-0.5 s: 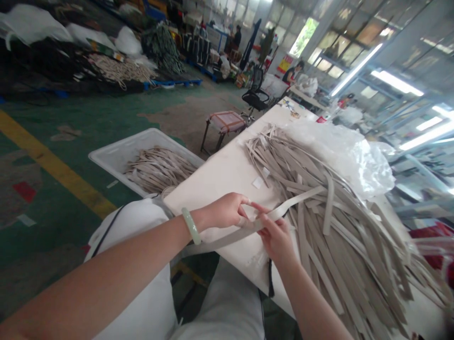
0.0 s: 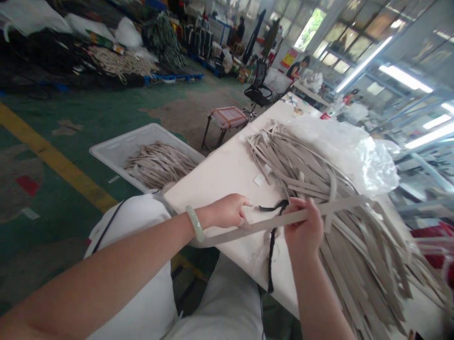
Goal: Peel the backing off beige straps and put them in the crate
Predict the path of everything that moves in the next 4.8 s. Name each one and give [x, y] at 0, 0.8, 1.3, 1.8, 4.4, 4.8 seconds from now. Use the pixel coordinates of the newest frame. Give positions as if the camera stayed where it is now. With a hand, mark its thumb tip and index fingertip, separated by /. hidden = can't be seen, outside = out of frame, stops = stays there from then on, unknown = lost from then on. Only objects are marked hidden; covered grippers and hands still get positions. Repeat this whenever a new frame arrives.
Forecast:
beige strap: [266, 225] [265, 231] [249, 236] [248, 207] [170, 171] hidden
translucent backing strip: hidden hidden hidden hidden [236, 164] [258, 188]
left hand: [249, 231]/[253, 207] [257, 230]/[263, 210] [261, 237]/[267, 218] [250, 214]/[246, 227] [126, 143]/[131, 146] [180, 141]/[180, 143]
right hand: [308, 202]/[290, 203] [277, 217]/[267, 210] [279, 212]/[269, 209] [294, 247]/[288, 230] [184, 175]/[186, 180] [251, 192]/[252, 187]

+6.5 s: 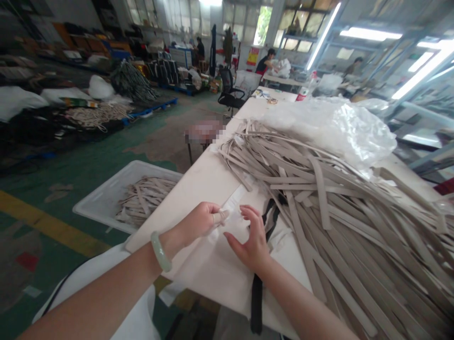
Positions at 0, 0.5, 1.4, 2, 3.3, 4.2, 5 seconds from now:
beige strap: [321, 187] [321, 187] [321, 187] [314, 178] [324, 195] [294, 197] [261, 230]
translucent backing strip: [221, 222] [200, 186] [215, 213] [225, 230] [222, 225] [229, 234] [209, 286]
black fabric strip: [258, 279] [258, 279] [260, 263] [253, 265] stops
left hand: [233, 214]/[223, 224] [186, 170]/[185, 176] unknown
right hand: [230, 231]/[240, 209] [209, 253]/[204, 230] [263, 206]/[266, 204] [307, 197]/[309, 198] [276, 219]/[275, 221] [248, 227]/[248, 234] [263, 217]/[250, 213]

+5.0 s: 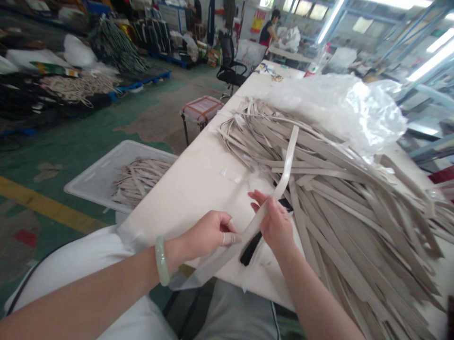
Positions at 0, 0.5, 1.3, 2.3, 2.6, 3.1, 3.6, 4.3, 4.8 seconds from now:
beige strap: [262, 212] [253, 224] [237, 228] [234, 211] [240, 200] [198, 277] [210, 298] [257, 215] [257, 201]
translucent backing strip: [209, 264] [211, 254] [223, 231] [226, 216] [226, 219] [178, 276] [193, 306] [236, 242] [232, 217]
left hand: [244, 240]/[236, 237] [238, 242]/[233, 242] [235, 231]/[230, 231] [240, 213]/[230, 222] [239, 203]/[232, 216] [241, 227]/[240, 224] [234, 240]/[230, 240] [259, 241]/[249, 215] [233, 230]/[224, 238]
right hand: [266, 199]/[252, 195] [263, 203]/[247, 202] [269, 203]/[263, 199] [268, 240]/[260, 230] [198, 258]/[194, 251] [254, 184]/[248, 191] [270, 184]/[256, 201] [287, 159]/[284, 174] unknown

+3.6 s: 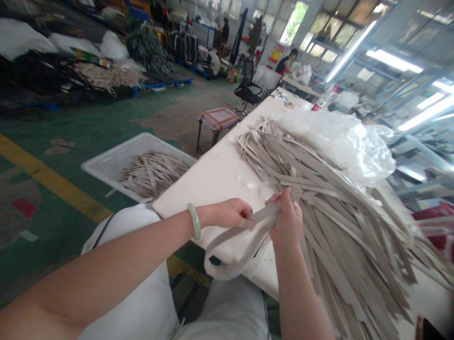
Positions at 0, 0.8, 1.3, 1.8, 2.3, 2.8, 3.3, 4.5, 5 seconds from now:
beige strap: [231, 270] [270, 214] [276, 200] [196, 212] [164, 168] hidden hidden hidden hidden
translucent backing strip: [219, 272] [251, 233] [254, 210] [160, 188] [126, 155] hidden hidden hidden hidden
translucent backing strip: hidden hidden hidden hidden [233, 175] [256, 193] [254, 190] [277, 189] [268, 191]
left hand: [254, 229]/[247, 229] [274, 232]/[264, 213] [254, 220]/[245, 226] [153, 132]/[166, 144] [110, 137]/[116, 142] [179, 148]/[179, 149] [241, 200]/[235, 200] [257, 187]/[246, 189] [257, 185]/[253, 184]
right hand: [291, 188]/[276, 200] [301, 173]/[298, 184] unknown

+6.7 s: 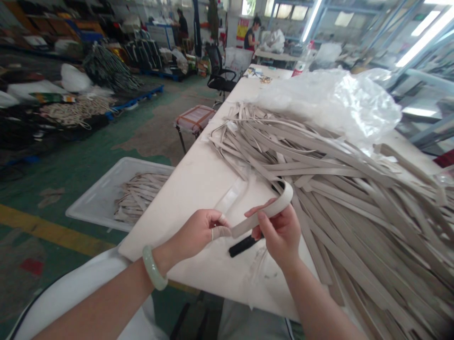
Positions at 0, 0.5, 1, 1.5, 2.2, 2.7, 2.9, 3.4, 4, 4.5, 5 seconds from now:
beige strap: [285, 196] [249, 200] [238, 255] [271, 227] [256, 238] [237, 238] [226, 240] [223, 252] [271, 218] [246, 270] [236, 239]
translucent backing strip: [227, 201] [224, 207] [193, 238] [206, 225] [218, 247] [216, 251] [215, 249] [213, 245] [210, 240] [230, 223] [227, 229]
left hand: [236, 232]/[230, 233] [231, 240]/[224, 248] outside [201, 268]/[196, 275] [226, 258]/[220, 267] [228, 253]/[225, 265] [232, 251]/[227, 262] [237, 253]/[234, 261] [218, 250]/[200, 260] [234, 209]/[222, 227] [225, 243]/[216, 258]
right hand: [260, 211]/[266, 210] [229, 234]/[237, 230] [249, 265]/[238, 281] [292, 197]/[282, 206] [232, 233]/[228, 232] [258, 208]/[243, 205] [239, 222]/[226, 216] [245, 225]/[221, 227] [404, 202]/[368, 219] [231, 252]/[225, 249] [265, 197]/[247, 205]

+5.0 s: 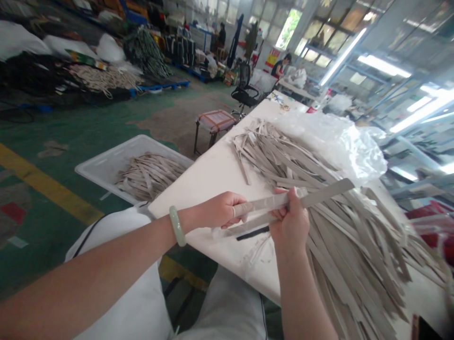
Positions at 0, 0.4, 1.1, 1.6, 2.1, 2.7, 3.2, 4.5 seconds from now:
beige strap: [262, 212] [254, 215] [253, 219] [237, 234] [270, 200] [207, 191] [166, 187] hidden
translucent backing strip: [257, 205] [250, 207] [251, 216] [216, 251] [243, 214] [179, 194] [119, 181] hidden
left hand: [255, 213]/[244, 223] [249, 209]/[242, 219] [259, 217]/[254, 213] [255, 236]/[251, 235] [236, 225]/[238, 222] [179, 150]/[180, 161] [105, 162]/[112, 168] [235, 206]/[236, 207]
right hand: [291, 188]/[274, 193] [273, 197]/[264, 195] [265, 206]/[250, 195] [283, 189]/[273, 203] [313, 170]/[315, 176] unknown

